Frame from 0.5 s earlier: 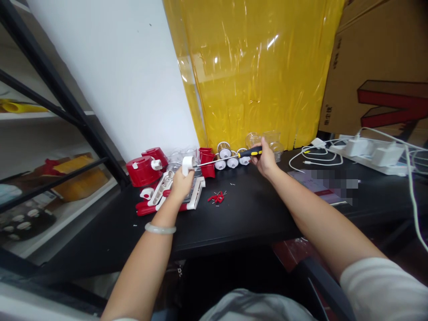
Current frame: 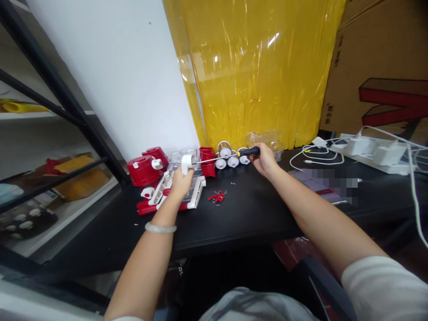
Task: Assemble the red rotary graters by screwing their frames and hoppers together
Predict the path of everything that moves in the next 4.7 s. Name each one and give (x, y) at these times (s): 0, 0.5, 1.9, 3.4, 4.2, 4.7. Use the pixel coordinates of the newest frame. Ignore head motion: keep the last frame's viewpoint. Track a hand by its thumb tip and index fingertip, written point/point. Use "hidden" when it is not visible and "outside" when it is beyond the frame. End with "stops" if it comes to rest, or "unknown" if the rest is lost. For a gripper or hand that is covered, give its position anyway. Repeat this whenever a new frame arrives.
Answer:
black and yellow screwdriver: (232, 156) (232, 156) (240, 166) (238, 167) (242, 166) (239, 169)
white crank handle frame: (186, 166) (186, 166) (191, 167) (198, 173) (209, 179) (210, 180)
left hand: (192, 169)/(192, 172) (192, 169)/(191, 171) (195, 171)/(195, 169) (204, 178)/(201, 175) (214, 187)/(211, 182) (214, 186)/(213, 182)
right hand: (255, 139)/(258, 146) (255, 139)/(257, 146) (256, 152)/(256, 156) (258, 152)/(256, 155) (261, 151)/(258, 154) (253, 153)/(253, 159)

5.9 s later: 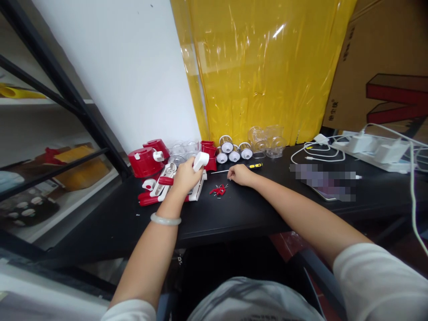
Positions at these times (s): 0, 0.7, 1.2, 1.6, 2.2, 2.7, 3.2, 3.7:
white crank handle frame: (199, 163) (199, 164) (195, 160) (195, 159) (196, 158) (177, 154) (195, 162) (193, 161)
white handle cover strip: hidden hidden hidden hidden hidden (213, 159) (210, 164) (208, 173)
left hand: (201, 168)/(200, 165) (206, 166)/(201, 165) (196, 162)/(200, 160) (195, 160)/(197, 160) (196, 159)/(198, 156) (173, 150)/(180, 151) (211, 171)/(202, 162) (202, 161)/(198, 162)
right hand: (233, 177)/(228, 180) (221, 179)/(218, 180) (194, 156)/(202, 165) (194, 153)/(200, 162) (199, 152)/(204, 163) (217, 143)/(223, 152) (213, 154)/(214, 157) (211, 165)/(212, 167)

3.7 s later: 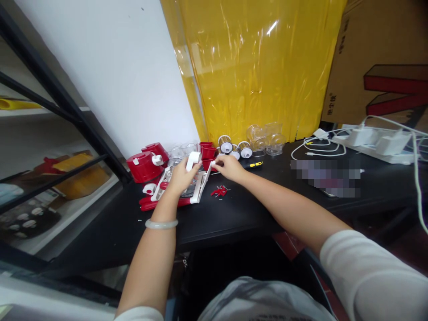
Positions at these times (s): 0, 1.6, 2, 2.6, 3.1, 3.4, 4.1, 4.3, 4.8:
white crank handle frame: (193, 162) (186, 161) (186, 161) (195, 168) (203, 174) (206, 168) (211, 171) stops
white handle cover strip: (208, 174) (205, 188) (203, 190) (201, 196) stops
left hand: (201, 163)/(198, 163) (191, 157)/(185, 160) (189, 156)/(185, 160) unknown
right hand: (211, 165)/(213, 167) (212, 179)/(211, 174) (208, 182)/(210, 179) (209, 166)/(207, 163) (209, 173)/(205, 172) (211, 170)/(210, 172) (218, 169)/(216, 169) (218, 171)/(216, 172) (215, 171)/(216, 171)

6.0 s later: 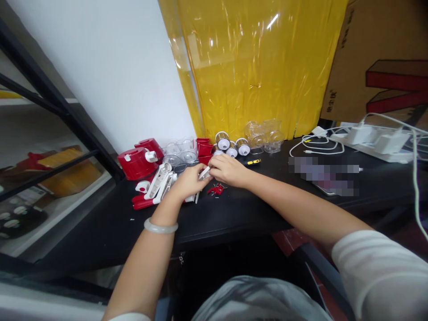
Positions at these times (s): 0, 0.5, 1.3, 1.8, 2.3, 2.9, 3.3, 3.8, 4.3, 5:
white crank handle frame: (204, 173) (205, 172) (207, 163) (211, 167) (214, 172) (216, 176) (216, 177) (204, 158) (192, 168) (197, 169)
left hand: (211, 177)/(209, 175) (211, 176)/(210, 175) (206, 172)/(203, 170) (212, 176)/(210, 172) (216, 182)/(215, 169) (216, 185)/(214, 173) (216, 184)/(214, 174) (205, 168)/(200, 161) (194, 175)/(187, 175) (198, 176)/(190, 175)
right hand: (209, 174)/(212, 175) (210, 172)/(213, 173) (220, 182)/(215, 181) (217, 168)/(217, 155) (219, 176)/(219, 167) (221, 180)/(217, 176) (219, 173)/(211, 173) (227, 153)/(224, 154) (224, 178)/(221, 182) (221, 182)/(216, 181)

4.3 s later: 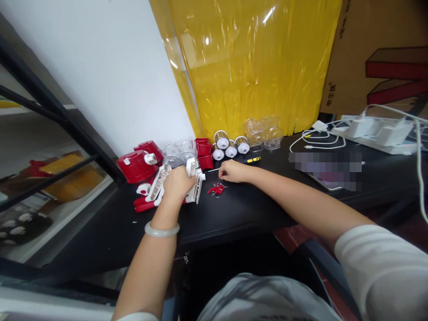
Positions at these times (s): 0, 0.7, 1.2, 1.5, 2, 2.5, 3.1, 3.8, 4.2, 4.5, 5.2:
white crank handle frame: (191, 168) (196, 169) (195, 168) (194, 168) (192, 168) (197, 178) (180, 173) (189, 180) (185, 178) stops
left hand: (194, 175)/(187, 175) (198, 176)/(190, 175) (197, 174)/(189, 172) (200, 168)/(188, 170) (194, 162)/(186, 161) (200, 173)/(197, 172) (183, 160)/(180, 157) (194, 165)/(190, 163) (180, 158)/(177, 158) (161, 154)/(163, 157) (171, 155)/(172, 158)
right hand: (224, 177)/(221, 180) (221, 180)/(216, 180) (221, 181)/(216, 180) (221, 181)/(216, 179) (263, 118)/(269, 105) (266, 132)/(271, 117) (225, 160)/(221, 158) (208, 192)/(198, 190) (202, 204)/(192, 185) (204, 200)/(194, 180) (261, 137)/(278, 121)

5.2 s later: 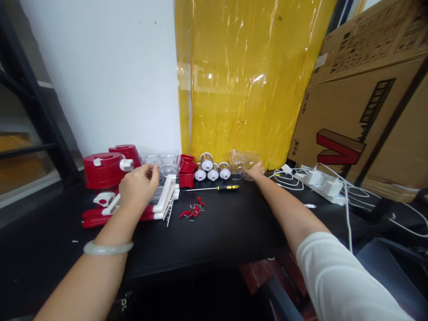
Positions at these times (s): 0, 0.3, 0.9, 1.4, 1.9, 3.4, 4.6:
black and yellow screwdriver: (214, 188) (214, 188) (214, 188) (214, 188) (218, 186) (243, 163) (244, 167)
clear plastic grater hopper: (246, 161) (250, 160) (217, 162) (196, 165) (194, 168) (194, 174) (200, 180)
left hand: (155, 168)/(154, 171) (157, 169)/(157, 172) (204, 176)/(212, 153) (197, 178)/(176, 155) (196, 179)/(174, 158) (188, 184)/(190, 164) (195, 193)/(195, 172)
right hand: (242, 169)/(258, 159) (254, 168)/(267, 162) (221, 176)/(204, 164) (224, 180)/(226, 175) (226, 189)/(228, 184) (269, 154)/(269, 159) (264, 155)/(265, 160)

